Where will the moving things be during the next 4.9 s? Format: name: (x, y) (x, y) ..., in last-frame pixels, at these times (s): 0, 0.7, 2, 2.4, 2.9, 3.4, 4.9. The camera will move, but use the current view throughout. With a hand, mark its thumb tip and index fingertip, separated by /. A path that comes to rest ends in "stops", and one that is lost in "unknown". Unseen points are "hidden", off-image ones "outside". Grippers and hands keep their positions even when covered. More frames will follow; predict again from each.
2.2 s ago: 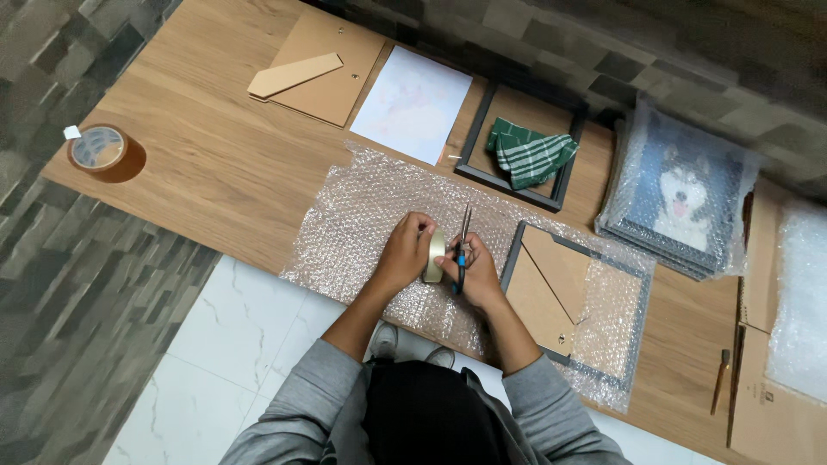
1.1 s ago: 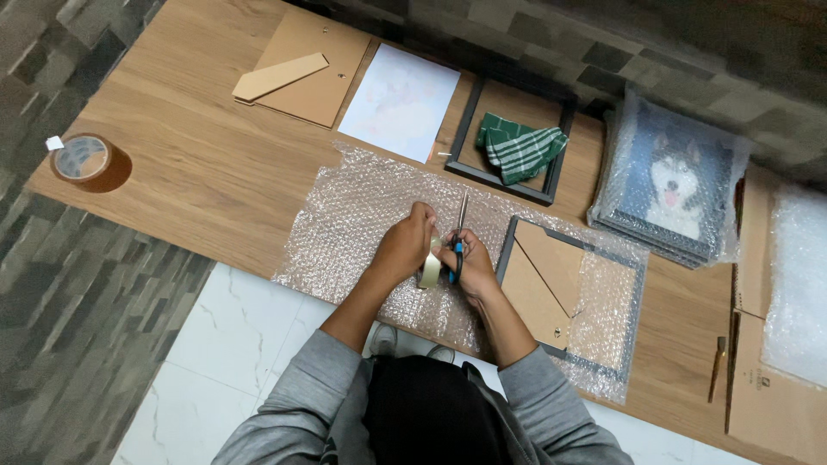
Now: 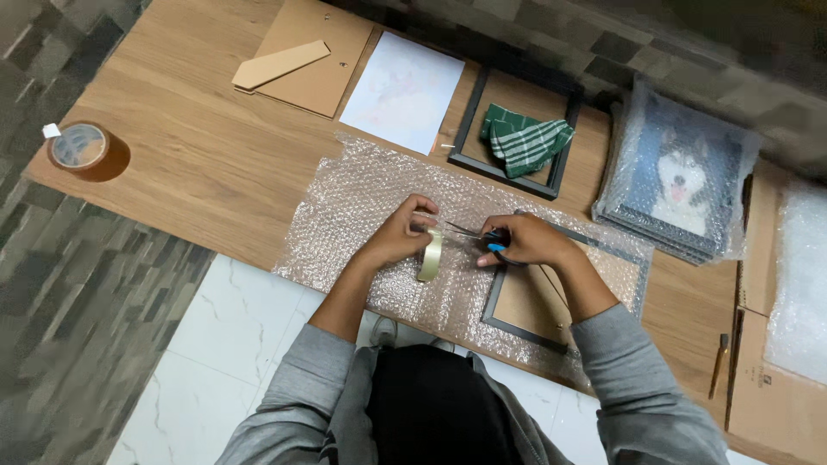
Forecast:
blue and black scissors: (483, 239) (474, 231) (472, 233) (486, 243) (466, 256) stops
strip of clear tape: hidden hidden hidden (431, 219) (429, 211) (443, 117) (459, 117)
left hand: (426, 240)/(432, 207) (435, 244)/(438, 211) (434, 249)/(438, 212) (432, 249)/(435, 208) (430, 243)/(433, 192) (446, 131)/(444, 113) (465, 118)/(457, 112)
right hand: (480, 266)/(483, 236) (471, 260)/(472, 230) (470, 264)/(472, 232) (471, 274)/(476, 240) (438, 260)/(456, 246) (438, 265)/(451, 249) (438, 264)/(449, 253)

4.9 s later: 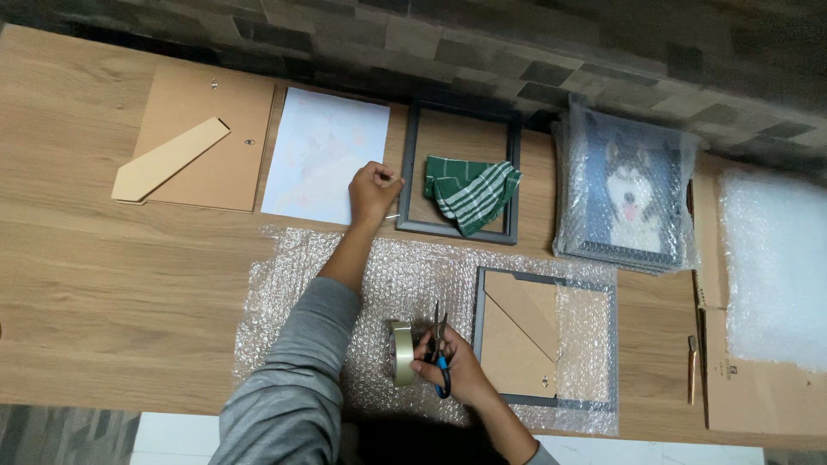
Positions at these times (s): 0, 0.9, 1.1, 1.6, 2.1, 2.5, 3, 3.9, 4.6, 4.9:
clear tape roll: (402, 353) (401, 357) (404, 358) (402, 373) stops
blue and black scissors: (439, 353) (440, 352) (440, 353) (436, 358) (432, 352) (432, 346) (432, 343) (447, 337) (439, 338) (439, 336)
left hand: (403, 181)/(393, 176) (379, 295)/(371, 284) (384, 342)/(382, 324) (396, 359)/(397, 350) (398, 355)/(399, 350) (397, 351)/(397, 345) (395, 337)/(394, 333) (407, 347)/(394, 321) (411, 354)/(400, 329) (410, 355)/(399, 329)
right hand: (412, 365)/(421, 349) (409, 370)/(420, 344) (410, 372)/(420, 346) (411, 375)/(421, 347) (408, 367)/(419, 343) (406, 364)/(417, 343) (407, 360)/(417, 339) (453, 370)/(446, 335) (441, 373)/(433, 337) (441, 370)/(434, 335)

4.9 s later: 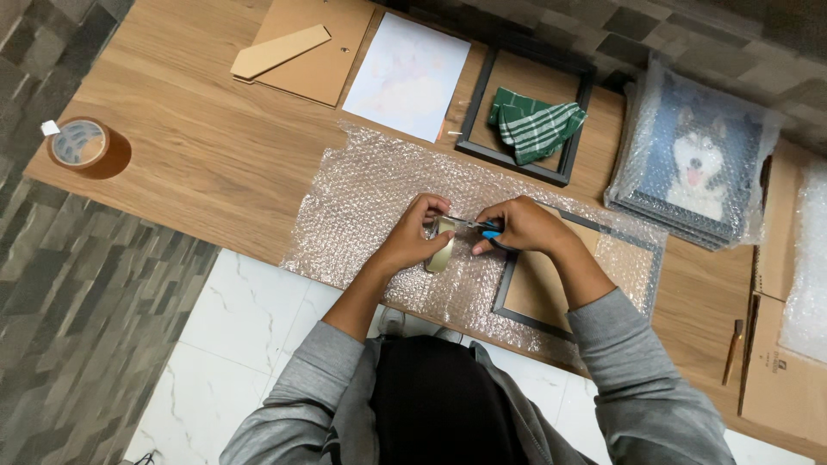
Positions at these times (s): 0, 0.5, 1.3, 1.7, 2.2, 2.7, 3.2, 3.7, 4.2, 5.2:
clear tape roll: (441, 248) (439, 249) (439, 247) (441, 240) (443, 234) (448, 231) (475, 196) (470, 201) (473, 199) (408, 251)
blue and black scissors: (479, 226) (476, 226) (473, 261) (477, 266) (476, 266) (479, 259) (478, 245) (470, 250) (471, 249) (447, 253)
strip of clear tape: hidden (438, 212) (435, 192) (443, 139) (468, 87) stops
left hand: (450, 238)/(445, 212) (447, 240)/(441, 202) (450, 220)/(440, 174) (452, 139)/(452, 140) (473, 86)/(470, 84) (475, 89)/(473, 87) (477, 89)/(471, 90) (477, 90)/(468, 90) (478, 91)/(466, 90) (421, 282)/(408, 255)
right hand: (476, 255)/(475, 227) (476, 260)/(476, 227) (439, 264)/(459, 250) (443, 270)/(462, 259) (446, 270)/(462, 260) (451, 260)/(466, 252) (466, 252)/(475, 230) (466, 258)/(467, 235) (462, 255)/(467, 233) (422, 262)/(435, 244)

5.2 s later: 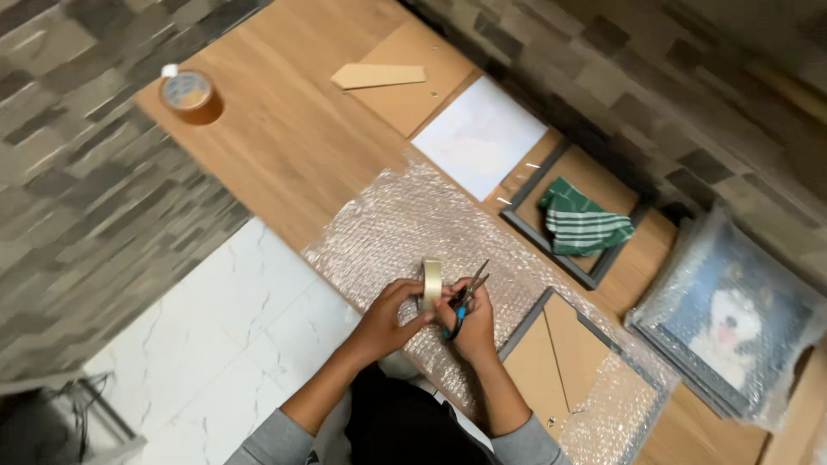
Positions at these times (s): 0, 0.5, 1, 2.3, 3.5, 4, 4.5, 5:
clear tape roll: (430, 288) (313, 243) (248, 145) (257, 143) stops
blue and black scissors: (464, 304) (381, 241) (312, 152) (313, 160) stops
left hand: (430, 321)/(429, 292) (319, 267)/(316, 241) (262, 170)/(264, 148) (405, 275)/(416, 259) (540, 371)/(541, 327) (537, 377)/(542, 327) (539, 378)/(539, 324) (544, 380)/(539, 326)
right hand: (437, 302)/(456, 291) (352, 253)/(376, 231) (296, 167)/(322, 148) (443, 286)/(451, 283) (593, 415)/(602, 394) (596, 420)/(613, 394) unknown

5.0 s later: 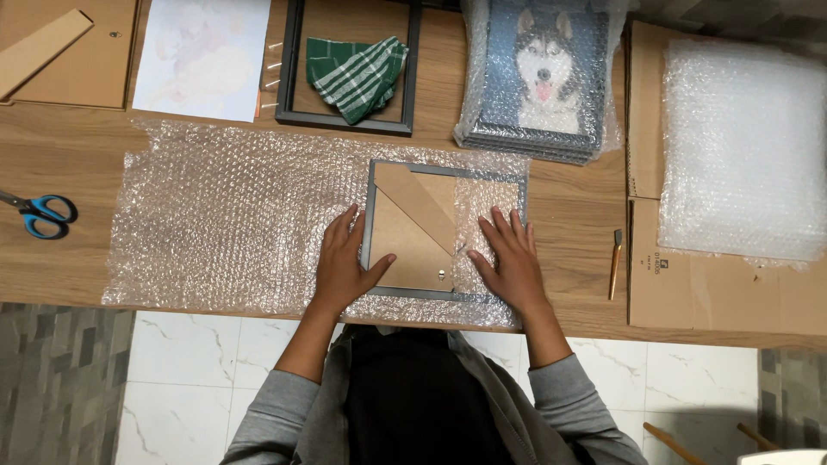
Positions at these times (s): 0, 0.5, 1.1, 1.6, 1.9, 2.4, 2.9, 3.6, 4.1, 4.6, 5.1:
strip of clear tape: (269, 106) (269, 106) (269, 106) (269, 106) (275, 109) (266, 105) (274, 128) (455, 236) stops
left hand: (393, 257)/(362, 213) (415, 261)/(393, 209) (435, 280)/(436, 251) (252, 116)/(254, 119) (267, 109)/(270, 111) (270, 107)/(275, 108) (267, 132)/(274, 128) (445, 241)/(447, 237) stops
right hand: (472, 253)/(481, 220) (467, 255)/(476, 220) (413, 210)/(411, 185) (295, 224)/(293, 205) (292, 222)/(292, 204) (294, 221)/(293, 204) (316, 225)/(309, 200) (473, 255)/(475, 235) (463, 260)/(466, 239) stops

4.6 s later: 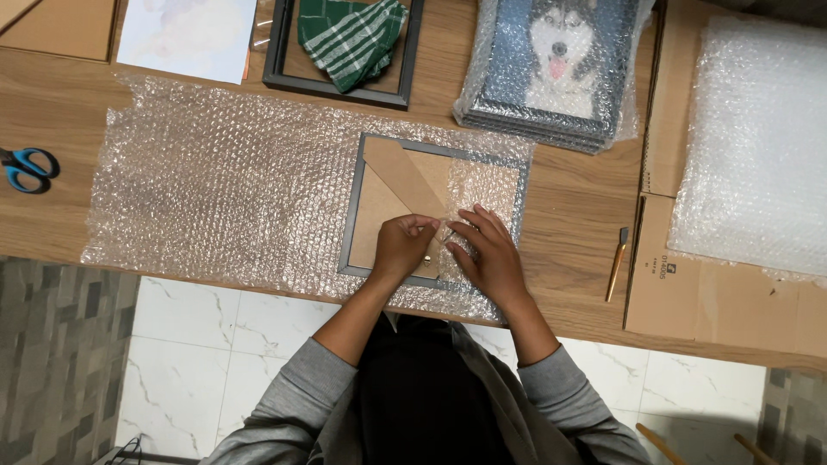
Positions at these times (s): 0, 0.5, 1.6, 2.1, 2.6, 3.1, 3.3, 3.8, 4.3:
left hand: (436, 226)/(438, 225) (436, 226)/(438, 226) (443, 225)/(435, 227) (429, 226)/(424, 227) (426, 260)/(438, 229) (432, 257)/(439, 231) (433, 258)/(442, 229) (436, 262)/(445, 232) (437, 265)/(448, 236)

